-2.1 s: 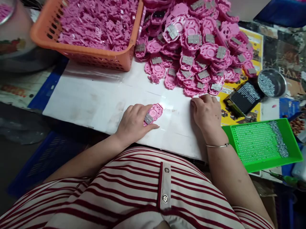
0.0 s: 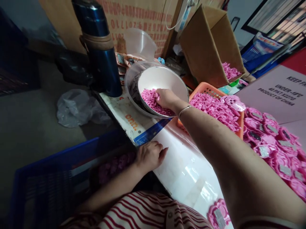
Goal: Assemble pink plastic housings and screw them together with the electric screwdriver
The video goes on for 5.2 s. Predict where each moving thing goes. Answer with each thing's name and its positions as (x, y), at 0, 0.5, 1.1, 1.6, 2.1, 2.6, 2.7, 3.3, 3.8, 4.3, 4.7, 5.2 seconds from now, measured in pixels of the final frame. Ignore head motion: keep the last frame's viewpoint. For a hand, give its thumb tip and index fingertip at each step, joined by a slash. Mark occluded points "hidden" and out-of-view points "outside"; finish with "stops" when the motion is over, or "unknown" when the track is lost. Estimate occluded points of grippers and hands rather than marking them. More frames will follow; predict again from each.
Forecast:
pink housing with grey plate: (219, 215) (219, 215) (219, 215) (218, 225) (215, 221) (216, 221) (216, 220) (217, 217) (216, 216) outside outside outside
handful of small pink parts: (154, 97) (200, 149) outside outside outside outside stops
left hand: (166, 148)/(160, 153) (161, 148)/(155, 154) (161, 168)/(157, 169) outside/(213, 210) outside/(215, 203) outside/(218, 209) outside/(218, 210) (215, 223)/(215, 201) (212, 218)/(215, 199) outside/(224, 217) outside outside

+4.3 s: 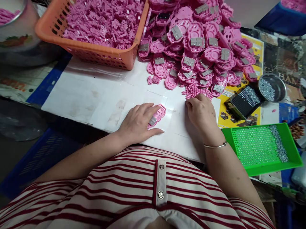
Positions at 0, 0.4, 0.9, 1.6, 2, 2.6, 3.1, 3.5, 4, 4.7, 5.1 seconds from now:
pink housing with grey plate: (156, 116) (161, 118) (162, 118) (162, 120) (162, 120) (162, 120) (163, 120) (163, 119) (153, 113) (140, 105) (140, 101)
pink housing with grey plate: (171, 80) (171, 80) (171, 80) (171, 80) (171, 80) (171, 80) (171, 80) (171, 80) (171, 80) (162, 111) (165, 115)
thin metal pin: hidden hidden hidden hidden (156, 93) (168, 103) (167, 108) hidden hidden hidden hidden
small pink plastic piece: hidden hidden (185, 93) (169, 101) (171, 99) (170, 102) (169, 108) (167, 108) (156, 100) (141, 91) (141, 90)
left hand: (160, 128)/(159, 107) (163, 130)/(165, 115) (161, 128)/(162, 118) (117, 86)/(116, 75) (132, 90)/(135, 75) (165, 104)/(166, 85) (166, 129)/(164, 123) (166, 129)/(164, 123) (157, 121)/(155, 115) (149, 115)/(146, 103) (165, 125)/(162, 116)
right hand: (189, 102)/(186, 105) (189, 97)/(187, 101) (187, 96)/(184, 94) (168, 101)/(167, 102) (169, 99)/(166, 98) (172, 100)/(172, 100) (170, 105)/(170, 110) (168, 105)/(170, 105) (193, 92)/(193, 94) (173, 115)/(168, 115) (190, 96)/(188, 93)

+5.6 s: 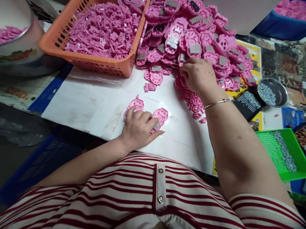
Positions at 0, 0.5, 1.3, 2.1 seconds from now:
pink housing with grey plate: (159, 119) (155, 122) (146, 118) (145, 116)
pink housing with grey plate: (183, 61) (160, 93) (157, 98) (166, 129)
pink housing with grey plate: hidden hidden (168, 92) (173, 109)
left hand: (162, 131)/(155, 122) (162, 133)/(152, 123) (154, 130)/(144, 120) (160, 151)/(163, 129)
right hand: (179, 73)/(176, 75) (168, 91)/(161, 76) (154, 103)/(157, 101) (177, 124)/(173, 121)

